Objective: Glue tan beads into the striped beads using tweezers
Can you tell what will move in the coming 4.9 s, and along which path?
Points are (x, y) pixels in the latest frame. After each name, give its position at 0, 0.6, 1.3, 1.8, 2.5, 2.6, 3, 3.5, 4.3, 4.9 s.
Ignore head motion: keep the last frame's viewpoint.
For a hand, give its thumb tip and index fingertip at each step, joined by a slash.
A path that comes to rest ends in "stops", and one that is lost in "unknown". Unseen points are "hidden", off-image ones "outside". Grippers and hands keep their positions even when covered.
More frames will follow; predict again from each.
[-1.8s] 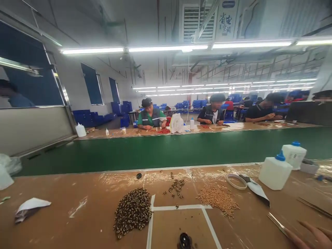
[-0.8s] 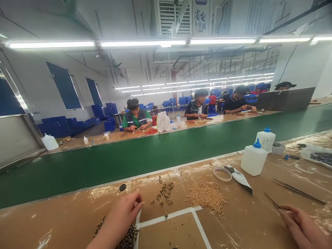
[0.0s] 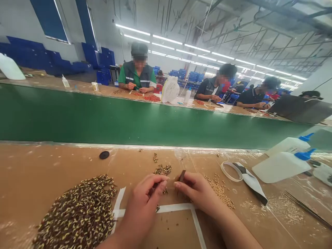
metal tweezers: (181, 180) (186, 178) (195, 181) (199, 186) (196, 183) (201, 184) (164, 248) (170, 241) (200, 179) (199, 175)
brown and yellow striped bead: hidden hidden (177, 201) (171, 193) (173, 192) (173, 194) (169, 179) (167, 177) (175, 188) (175, 190)
left hand: (165, 180)/(168, 181) (159, 177)/(161, 185) (180, 192)/(173, 206) (173, 185)/(166, 205) (176, 186)/(169, 204) (175, 184)/(169, 201) (170, 179)/(170, 178) (169, 178)/(169, 175) (178, 188)/(175, 187) (179, 191)/(175, 191)
right hand: (175, 182)/(179, 188) (179, 182)/(191, 191) (186, 187)/(183, 199) (185, 190)/(180, 198) (184, 186)/(180, 198) (188, 190)/(183, 205) outside outside (200, 171)/(199, 186) (192, 171)/(186, 183)

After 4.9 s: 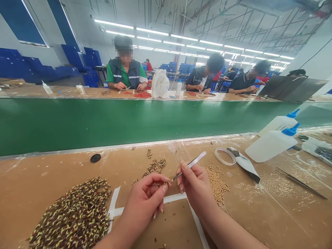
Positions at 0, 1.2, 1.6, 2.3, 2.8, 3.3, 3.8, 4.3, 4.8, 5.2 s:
metal tweezers: (189, 166) (183, 169) (177, 172) (176, 173) (176, 176) (182, 163) (176, 168) stops
brown and yellow striped bead: (168, 183) (173, 193) (171, 194) (173, 196) (172, 195) (170, 195) (167, 196) stops
left hand: (171, 184)/(168, 184) (175, 195)/(174, 182) (172, 195)/(170, 188) (171, 197)/(164, 195) (168, 193)/(162, 197) (167, 195)/(172, 197) (167, 190)/(171, 190) (164, 183)/(165, 193) (164, 184)/(165, 197) (165, 183)/(164, 197)
right hand: (181, 163)/(177, 175) (175, 166)/(176, 183) (168, 170)/(175, 186) (167, 174)/(177, 190) (165, 177)/(176, 196) (176, 167)/(190, 178) (173, 172)/(185, 182) (172, 170)/(186, 179) (170, 169)/(183, 179) (170, 170)/(183, 179)

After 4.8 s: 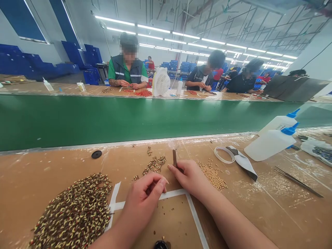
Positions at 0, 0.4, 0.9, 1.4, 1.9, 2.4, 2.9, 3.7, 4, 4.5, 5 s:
metal tweezers: (175, 163) (174, 163) (185, 176) (183, 176) (184, 173) (181, 173) (182, 179) (183, 177) (185, 177) (186, 173) (183, 170)
brown and yellow striped bead: (165, 181) (166, 180) (166, 180) (162, 177) (161, 177) (159, 175) (159, 177) (160, 177) (162, 177) (158, 177) (158, 174)
left hand: (164, 179)/(164, 192) (164, 179)/(163, 192) (167, 178)/(167, 196) (164, 174)/(161, 192) (162, 172)/(159, 190) (161, 170)/(157, 189) (162, 170)/(156, 189) (162, 170)/(158, 191) (163, 172)/(160, 192) (158, 170)/(154, 195) (157, 169)/(156, 185)
right hand: (169, 166)/(182, 176) (169, 167)/(182, 176) (171, 181)/(170, 192) (167, 182)/(163, 179) (166, 177)/(164, 177) (167, 176)/(164, 179) (162, 182)/(159, 180) (164, 180)/(161, 180) (165, 180)/(163, 182) (170, 174)/(169, 181) (168, 173)/(163, 172)

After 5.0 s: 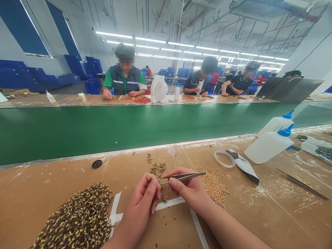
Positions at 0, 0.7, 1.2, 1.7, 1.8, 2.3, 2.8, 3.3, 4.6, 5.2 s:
metal tweezers: (183, 177) (182, 177) (181, 179) (181, 179) (181, 179) (181, 178) (186, 172) (192, 162) (193, 161) (195, 159)
brown and yellow striped bead: (158, 183) (159, 182) (160, 183) (160, 183) (160, 184) (159, 183) (161, 184) (160, 184) (161, 192) (162, 188)
left hand: (156, 177)/(157, 193) (160, 178)/(161, 185) (161, 179)/(159, 190) (162, 179)/(160, 187) (163, 180)/(160, 188) (159, 178)/(158, 190) (162, 179)/(158, 186) (154, 175)/(159, 183) (161, 187)/(160, 196) (162, 183)/(162, 193)
right hand: (167, 180)/(164, 180) (167, 178)/(163, 178) (166, 181)/(162, 181) (165, 181)/(162, 180) (165, 181)/(162, 180) (166, 180)/(163, 180) (172, 170)/(169, 171) (183, 158)/(176, 154) (186, 159)/(192, 168) (187, 158)/(188, 168)

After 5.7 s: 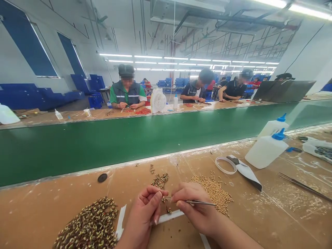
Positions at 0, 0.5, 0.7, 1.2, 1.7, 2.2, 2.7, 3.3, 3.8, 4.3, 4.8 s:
metal tweezers: (192, 201) (194, 215) (193, 221) (191, 217) (183, 208) (180, 212) (180, 214) (181, 215) (180, 215) (181, 213) (185, 193)
brown and yellow striped bead: (163, 199) (164, 198) (165, 198) (163, 197) (161, 196) (160, 193) (162, 193) (162, 194) (163, 193) (162, 193) hidden
left hand: (161, 190)/(161, 195) (160, 191)/(160, 196) (161, 191)/(161, 197) (161, 191)/(159, 197) (160, 189)/(158, 194) (160, 188)/(156, 192) (162, 188)/(158, 193) (162, 188)/(159, 194) (161, 188)/(159, 194) (161, 188)/(158, 193) (154, 185)/(152, 188)
right hand: (179, 205)/(173, 208) (176, 214)/(169, 211) (174, 215)/(169, 210) (171, 216)/(168, 208) (166, 212)/(166, 202) (162, 222)/(159, 204) (162, 222)/(158, 207) (162, 220)/(159, 210) (161, 221)/(159, 211) (162, 219)/(158, 212) (178, 190)/(165, 193)

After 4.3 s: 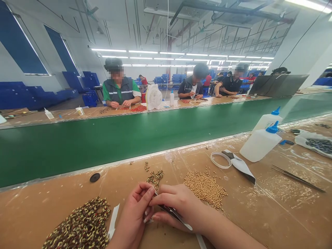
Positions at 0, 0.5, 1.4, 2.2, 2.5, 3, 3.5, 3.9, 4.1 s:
metal tweezers: (173, 212) (177, 191) (186, 165) (170, 189) (168, 191) (173, 195) (174, 201) (174, 202) (172, 204)
left hand: (153, 186)/(152, 192) (146, 184)/(146, 186) (152, 186)/(149, 188) (149, 184)/(152, 186) (149, 184)/(152, 186) (156, 187)/(158, 193) (160, 188)/(161, 196) stops
right hand: (153, 219)/(150, 211) (170, 188)/(158, 191) (181, 162)/(173, 168) (162, 191)/(166, 201) (161, 192)/(165, 203) (167, 196)/(161, 201) (164, 204)/(160, 205) (164, 206)/(160, 206) (163, 208)/(159, 206)

